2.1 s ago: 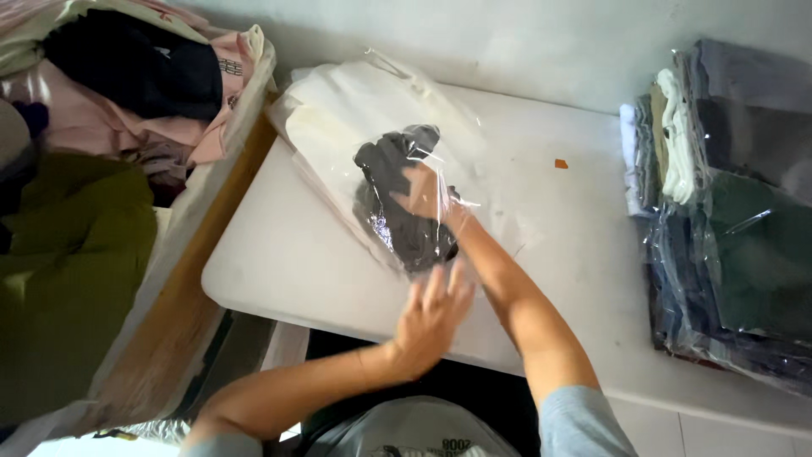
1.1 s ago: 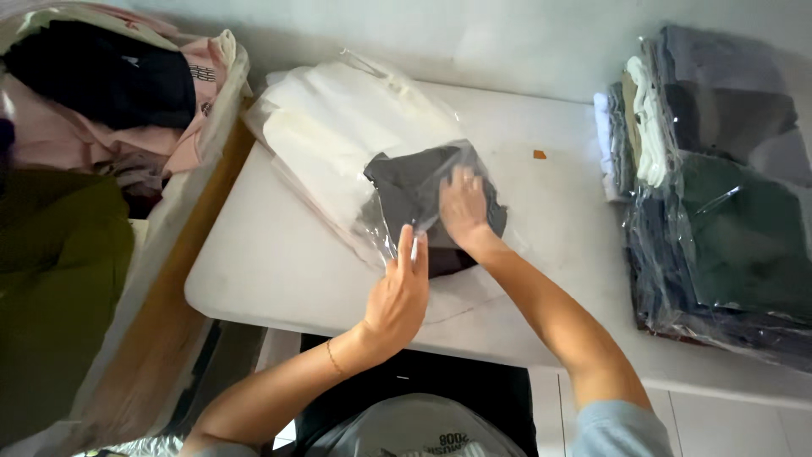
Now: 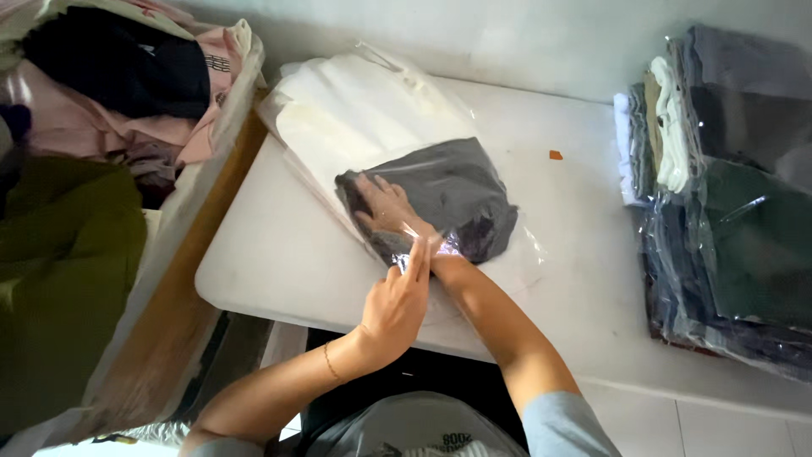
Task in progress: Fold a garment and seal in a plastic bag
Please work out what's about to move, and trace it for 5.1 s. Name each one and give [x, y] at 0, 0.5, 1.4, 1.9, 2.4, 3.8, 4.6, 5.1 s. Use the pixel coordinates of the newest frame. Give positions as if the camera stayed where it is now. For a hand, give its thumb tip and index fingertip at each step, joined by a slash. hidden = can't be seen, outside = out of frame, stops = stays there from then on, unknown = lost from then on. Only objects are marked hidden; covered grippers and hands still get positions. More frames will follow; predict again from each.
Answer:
left hand: [408, 287]/[421, 246] [406, 290]/[426, 251] [409, 288]/[433, 251] [410, 285]/[419, 247] [412, 289]/[427, 251] [488, 369]/[484, 311] [452, 266]/[460, 239] [445, 265]/[457, 238]
right hand: [355, 211]/[357, 181] [405, 177]/[436, 154] [392, 247]/[383, 217] [390, 236]/[382, 213] [487, 230]/[499, 215] [426, 256]/[448, 210] [434, 192]/[453, 175] [439, 163]/[457, 146]

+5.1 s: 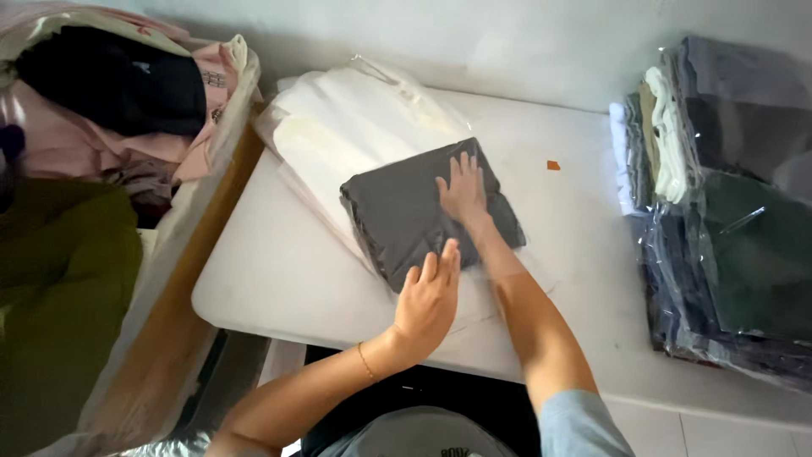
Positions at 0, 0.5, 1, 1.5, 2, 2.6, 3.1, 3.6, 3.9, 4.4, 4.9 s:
left hand: [445, 280]/[456, 253] [456, 287]/[470, 264] [453, 286]/[470, 261] [455, 289]/[468, 267] [464, 295]/[480, 271] [499, 361]/[492, 315] [490, 352]/[483, 312] [469, 324]/[458, 287] [485, 355]/[474, 309] [481, 351]/[475, 317] [452, 286]/[448, 283]
right hand: [437, 176]/[455, 158] [382, 219]/[382, 193] [355, 210]/[345, 179] [379, 238]/[368, 217] [398, 282]/[368, 250] [448, 243]/[453, 210] [453, 211]/[460, 189] [455, 203]/[484, 182] [423, 268]/[429, 226] [415, 264]/[421, 221] [391, 276]/[381, 244]

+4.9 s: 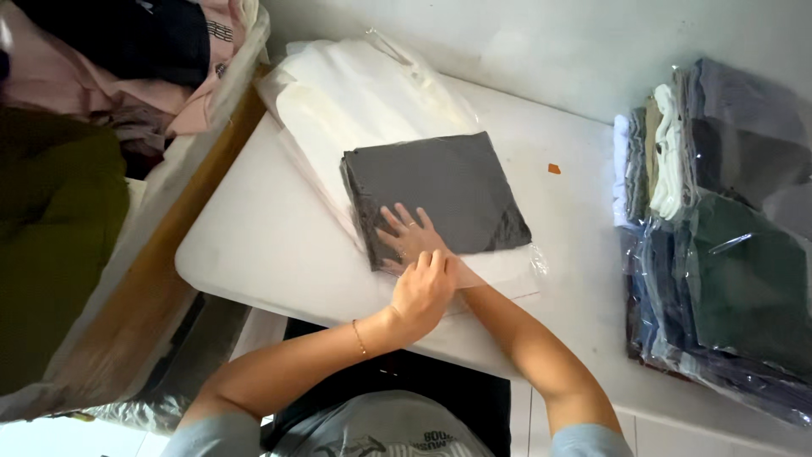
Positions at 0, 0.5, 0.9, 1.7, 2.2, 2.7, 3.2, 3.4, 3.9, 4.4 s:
dark gray folded garment: [434, 201] [433, 200] [435, 199] [449, 202] [451, 205] [452, 206] [441, 205] [443, 206] stops
left hand: [445, 277]/[441, 273] [440, 274]/[443, 276] [437, 275]/[440, 281] [439, 280]/[443, 281] [441, 282]/[445, 281] [448, 279]/[446, 276] [443, 281]/[442, 278] [445, 274]/[442, 272] [445, 304]/[441, 307] [443, 220]/[424, 185]
right hand: [384, 259]/[377, 226] [434, 163]/[452, 147] [450, 177]/[473, 164] [459, 217]/[487, 202] [469, 227]/[506, 215] [389, 239]/[403, 202] [378, 256]/[366, 224] [383, 257]/[374, 224] [479, 311]/[494, 312] [461, 219]/[469, 191]

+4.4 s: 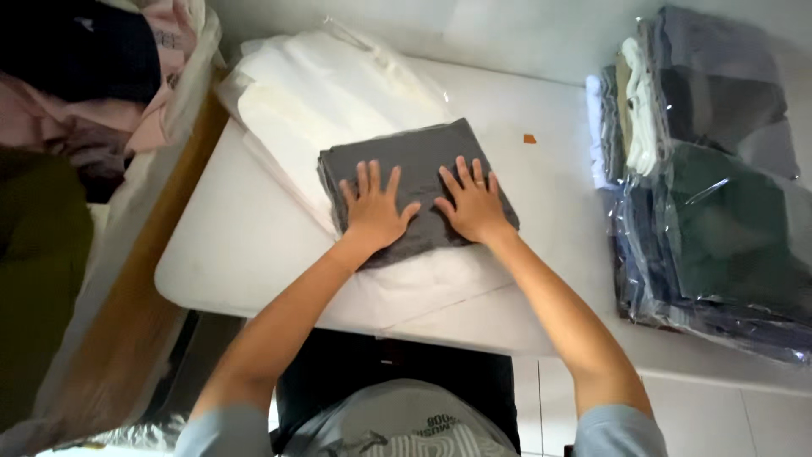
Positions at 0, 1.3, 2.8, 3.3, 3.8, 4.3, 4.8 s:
dark gray folded garment: [417, 192] [415, 197] [423, 204] [424, 206] [426, 204] [455, 185] [444, 151]
clear plastic bag: [424, 213] [422, 219] [425, 228] [424, 225] [424, 212] [449, 167] [440, 132]
left hand: [418, 203]/[395, 170] [387, 190]/[363, 163] [339, 289]/[348, 284] [333, 266]/[334, 266] [329, 249]/[330, 252] [292, 119]/[295, 125] [304, 53]/[307, 56]
right hand: [437, 200]/[442, 171] [416, 159]/[423, 135] [532, 274]/[510, 264] [523, 317]/[505, 284] [523, 272]/[519, 272] [615, 147]/[594, 156] [599, 62]/[580, 71]

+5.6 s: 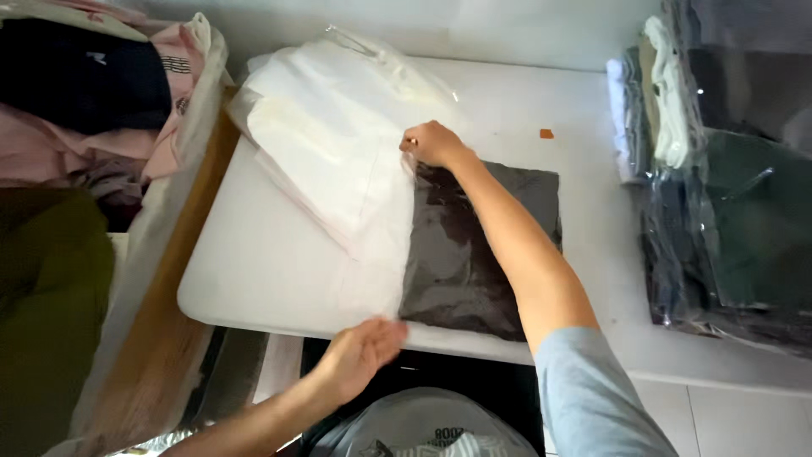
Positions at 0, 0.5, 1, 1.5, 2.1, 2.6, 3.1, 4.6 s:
left hand: [372, 317]/[391, 326] [363, 207]/[346, 211] [378, 243]/[400, 233] [349, 173]/[369, 189] [390, 216]/[403, 207] [422, 206]/[426, 189] [427, 194]/[429, 171] [425, 160]/[423, 153]
right hand: [400, 142]/[404, 148] [499, 185]/[503, 169] [516, 183]/[521, 170] [514, 190]/[520, 175] [512, 193]/[517, 176] [486, 219]/[488, 201] [442, 352]/[412, 300] [478, 197]/[489, 173]

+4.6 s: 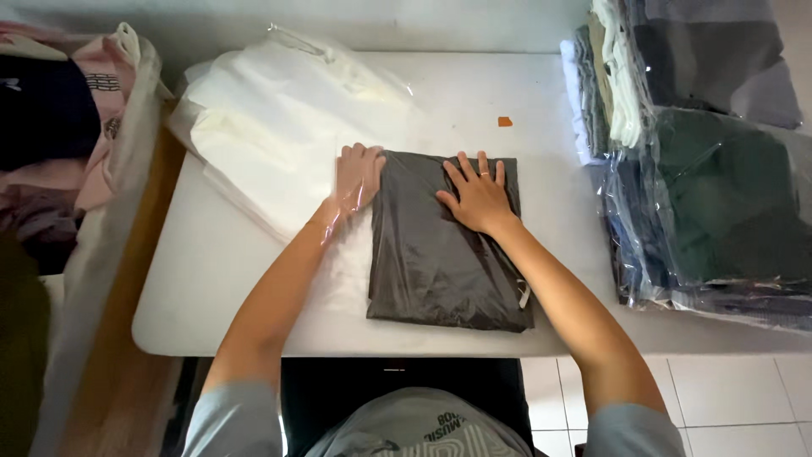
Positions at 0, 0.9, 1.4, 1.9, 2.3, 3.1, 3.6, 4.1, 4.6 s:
dark gray folded garment: [447, 241] [445, 240] [446, 239] [449, 238] [447, 242] [425, 171] [397, 177] [405, 204] [403, 201]
clear plastic bag: [428, 240] [426, 238] [427, 237] [430, 237] [421, 241] [413, 164] [399, 189] [409, 225] [404, 206]
left hand: [382, 158]/[380, 151] [387, 161]/[380, 157] [377, 160]/[376, 159] [389, 233]/[389, 208] [396, 321]/[394, 292] [302, 215]/[308, 216] [315, 242]/[304, 239] [334, 292]/[330, 289] [322, 252]/[326, 259]
right hand: [438, 191]/[447, 166] [437, 192]/[447, 165] [438, 191]/[448, 165] [400, 183]/[405, 153] [383, 164]/[379, 144] [447, 47]/[449, 35] [510, 207]/[501, 200] [508, 286]/[498, 273] [512, 233]/[510, 239]

